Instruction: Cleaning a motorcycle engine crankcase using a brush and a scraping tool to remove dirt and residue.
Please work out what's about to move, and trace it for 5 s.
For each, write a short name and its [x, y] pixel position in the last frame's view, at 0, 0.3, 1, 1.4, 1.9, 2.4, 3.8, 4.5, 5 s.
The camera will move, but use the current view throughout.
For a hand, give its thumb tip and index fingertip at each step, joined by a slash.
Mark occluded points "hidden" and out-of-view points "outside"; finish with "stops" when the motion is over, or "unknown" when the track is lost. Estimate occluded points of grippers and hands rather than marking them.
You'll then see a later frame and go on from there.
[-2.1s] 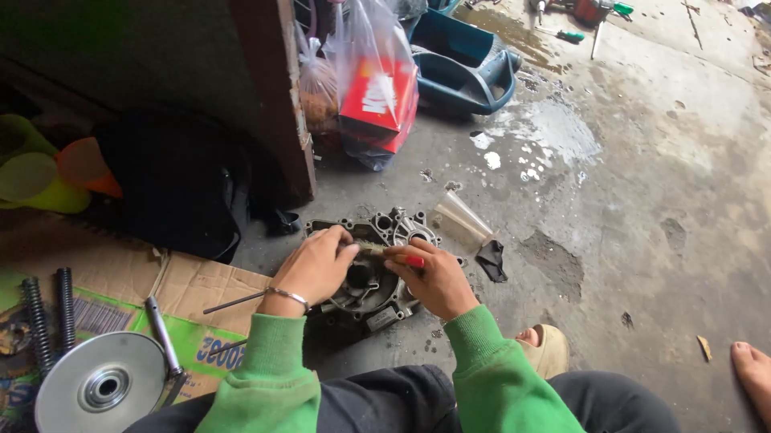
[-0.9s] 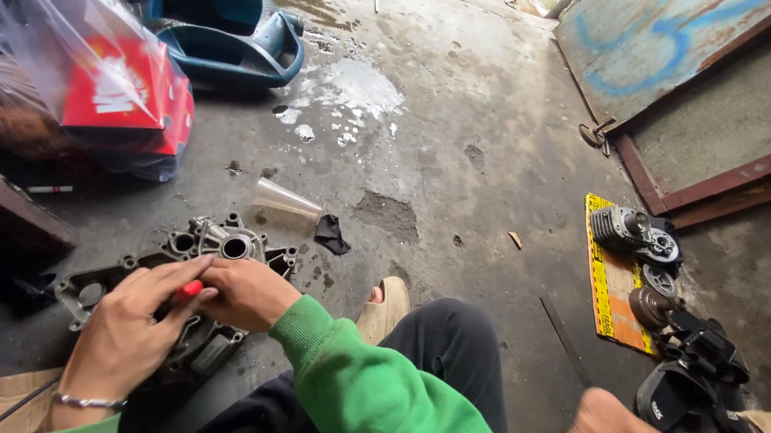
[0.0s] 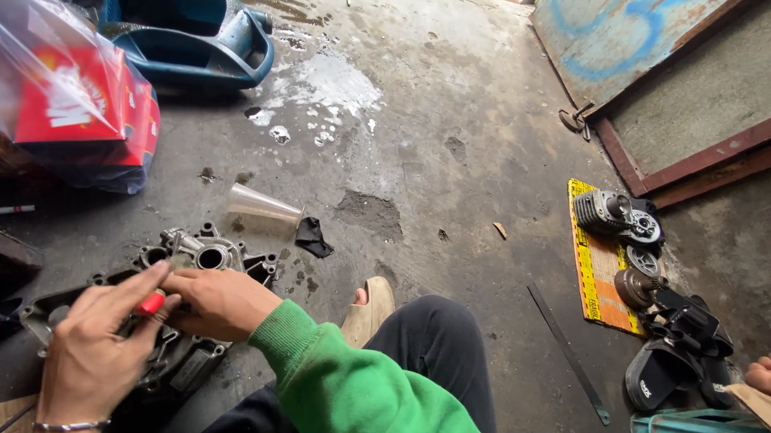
paintbrush with red-tipped wooden handle: [159, 295] [157, 306] [134, 304] [133, 311] [150, 329] [145, 317] [147, 317] [171, 318] [140, 303]
left hand: [169, 304]/[168, 265] [173, 316]/[174, 282] [153, 299]/[153, 281] [145, 313]/[151, 288] [164, 335]/[171, 324] [150, 322]/[162, 310] [158, 318]/[170, 315] [160, 320]/[190, 323] [151, 301]/[162, 299]
right hand: [169, 318]/[155, 288] [175, 319]/[168, 306] [147, 317]/[123, 296] [159, 322]/[141, 310] [171, 323]/[163, 335] [169, 303]/[151, 295] [172, 295]/[155, 287] [167, 279]/[159, 269] [189, 300]/[167, 298]

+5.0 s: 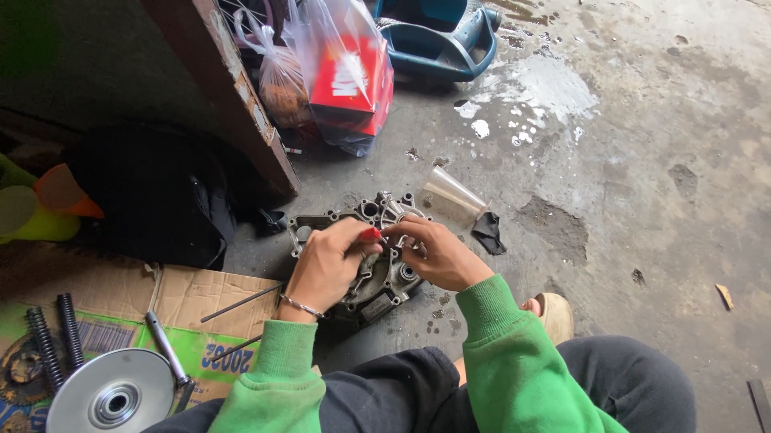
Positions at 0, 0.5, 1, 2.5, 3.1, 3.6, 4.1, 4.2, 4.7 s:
paintbrush with red-tipped wooden handle: [369, 239] [435, 231] [454, 282] [482, 257] [415, 241] [429, 234] [404, 266] [377, 289] [376, 280]
left hand: [375, 240]/[383, 241] [408, 256]/[401, 212] [378, 244]/[384, 241] [292, 291]/[286, 282] stops
right hand: [401, 249]/[386, 242] [408, 246]/[412, 256] [448, 290]/[448, 277] [481, 265]/[478, 254] [415, 226]/[418, 253] [433, 214]/[436, 249] [407, 260]/[404, 258] [376, 294]/[375, 288] [372, 285]/[369, 274]

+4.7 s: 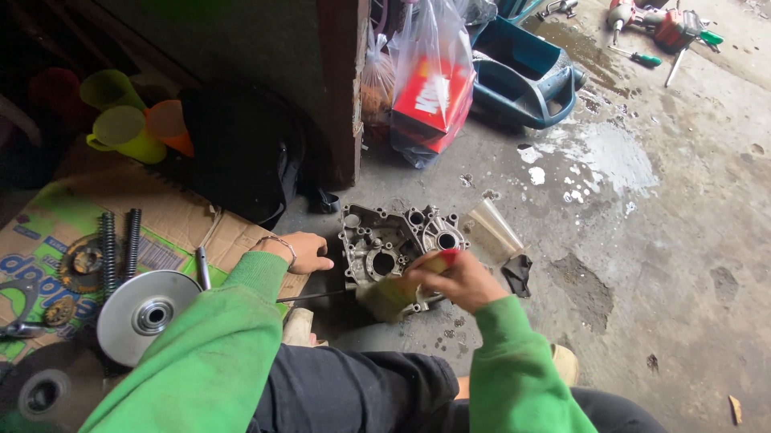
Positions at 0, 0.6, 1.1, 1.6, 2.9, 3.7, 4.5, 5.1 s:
paintbrush with red-tipped wooden handle: [412, 279] [421, 289] [393, 297] [413, 278] [418, 281] [432, 260] [409, 251] [417, 254]
right hand: [409, 282]/[407, 272] [419, 291]/[418, 282] [392, 301]/[390, 296] [404, 283]/[401, 278] [419, 288]/[416, 284] [440, 253]/[437, 248] [411, 248]/[412, 242] [416, 260]/[419, 259]

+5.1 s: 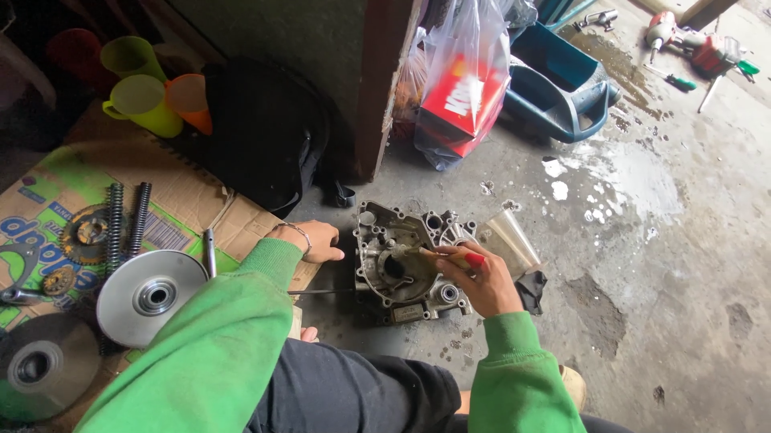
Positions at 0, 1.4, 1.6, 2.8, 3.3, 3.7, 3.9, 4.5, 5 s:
paintbrush with red-tipped wooden handle: [440, 259] [433, 254] [439, 251] [518, 259] [505, 293] [529, 251] [514, 246] [517, 234] [506, 235]
right hand: [438, 265]/[440, 264] [433, 256]/[430, 257] [433, 258]/[435, 263] [528, 241]/[518, 255] [503, 278]/[501, 292] [533, 242]/[527, 243] [519, 242]/[518, 238] [529, 224]/[517, 243] [513, 227]/[501, 252]

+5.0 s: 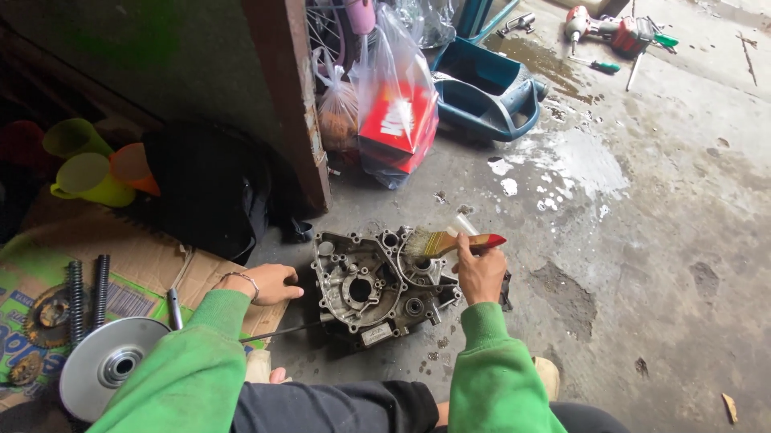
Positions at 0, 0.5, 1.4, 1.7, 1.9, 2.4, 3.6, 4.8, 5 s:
paintbrush with red-tipped wooden handle: [452, 243] [443, 249] [363, 290] [349, 288] [351, 273] [351, 266] [358, 254] [345, 256] [346, 257]
left hand: [302, 293]/[295, 282] [298, 289]/[289, 279] [373, 344]/[363, 329] [355, 337]/[348, 309] [346, 314]/[338, 282] [345, 279]/[340, 284] [356, 260]/[346, 260] [341, 272]/[325, 266] [350, 267]/[334, 271]
right hand: [456, 235]/[451, 260] [446, 241]/[447, 260] [379, 325]/[355, 285] [371, 322]/[343, 284] [367, 321]/[343, 283] [395, 286]/[391, 265] [400, 275]/[401, 254] [406, 272]/[404, 254] [399, 275]/[398, 254]

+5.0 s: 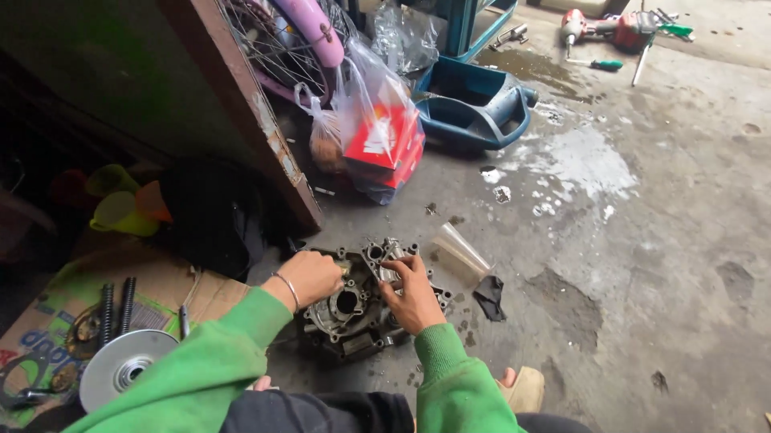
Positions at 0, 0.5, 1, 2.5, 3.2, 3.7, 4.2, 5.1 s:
paintbrush with red-tipped wooden handle: [337, 271] [342, 266] [336, 274] [343, 269] [381, 265] [389, 262] [407, 257] [401, 275]
left hand: [340, 280]/[326, 284] [341, 279]/[330, 275] [329, 285]/[323, 277] [338, 276]/[325, 275] [370, 279]/[366, 269] [382, 273]/[382, 270] [402, 266]/[397, 267] [392, 280]/[380, 285]
right hand: [379, 285]/[380, 266] [380, 294]/[379, 274] [382, 290]/[383, 273] [410, 277]/[414, 269] [453, 255]/[455, 250] [470, 250]/[476, 248] [490, 253]/[490, 248] [486, 249]/[485, 250]

